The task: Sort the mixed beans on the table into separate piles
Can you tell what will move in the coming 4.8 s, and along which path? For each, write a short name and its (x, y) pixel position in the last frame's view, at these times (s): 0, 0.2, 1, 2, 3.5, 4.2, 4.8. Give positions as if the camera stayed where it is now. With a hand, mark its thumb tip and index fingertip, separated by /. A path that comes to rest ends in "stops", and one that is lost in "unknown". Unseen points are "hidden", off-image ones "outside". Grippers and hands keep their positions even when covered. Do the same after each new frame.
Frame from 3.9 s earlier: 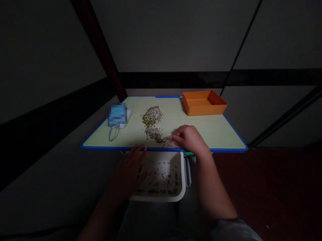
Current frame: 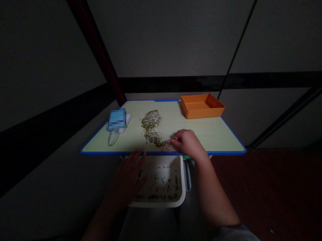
clear pink plastic protractor: (169, 145) (169, 145) (169, 146) (179, 141) (174, 140) (223, 132) (173, 141)
right hand: (169, 141)/(176, 145) (169, 140)/(177, 145) (168, 142)/(177, 146) (182, 135)/(188, 142) (174, 135)/(180, 140) (220, 117)/(210, 137) (174, 135)/(179, 143)

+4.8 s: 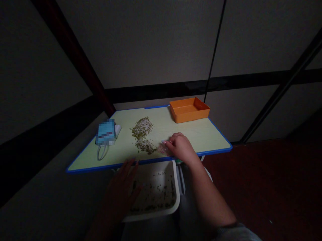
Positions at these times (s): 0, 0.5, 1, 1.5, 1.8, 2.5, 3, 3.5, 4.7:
clear pink plastic protractor: (165, 147) (166, 146) (170, 141) (169, 140) (177, 133) (220, 125) (187, 133) (183, 135) (183, 141)
right hand: (164, 141)/(170, 148) (168, 139)/(173, 142) (173, 134)/(177, 141) (169, 136)/(174, 140) (177, 129)/(180, 134) (232, 118)/(221, 125) (189, 127)/(192, 135) (187, 136)/(189, 138) (185, 143)/(187, 144)

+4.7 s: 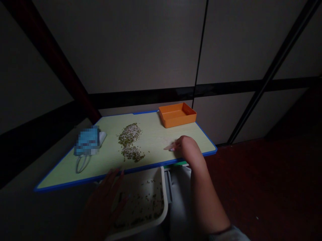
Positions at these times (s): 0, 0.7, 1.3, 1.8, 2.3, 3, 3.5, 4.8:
clear pink plastic protractor: (172, 147) (165, 141) (166, 136) (157, 148) (155, 148) (159, 139) (153, 143) (161, 136)
left hand: (125, 198)/(123, 175) (126, 198)/(123, 175) (126, 198)/(123, 175) (126, 198)/(124, 175) (125, 198)/(124, 175) (125, 198)/(123, 175) (125, 198)/(123, 176) (118, 213)/(124, 179)
right hand: (174, 148)/(176, 149) (167, 142)/(169, 142) (170, 134)/(172, 138) (159, 143)/(161, 145) (156, 144)/(159, 144) (161, 135)/(164, 138) (154, 140)/(157, 142) (164, 134)/(163, 138)

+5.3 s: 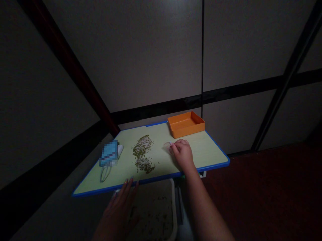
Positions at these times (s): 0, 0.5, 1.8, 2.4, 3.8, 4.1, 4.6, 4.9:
clear pink plastic protractor: (169, 147) (165, 157) (162, 163) (158, 170) (162, 164) stops
left hand: (132, 211)/(137, 187) (140, 210)/(138, 186) (141, 212)/(135, 188) (141, 213)/(133, 189) (140, 212)/(134, 187) (141, 212)/(134, 187) stops
right hand: (172, 144)/(171, 149) (164, 153)/(167, 155) (162, 157)/(164, 161) (157, 164)/(161, 167) (164, 156)/(168, 163) stops

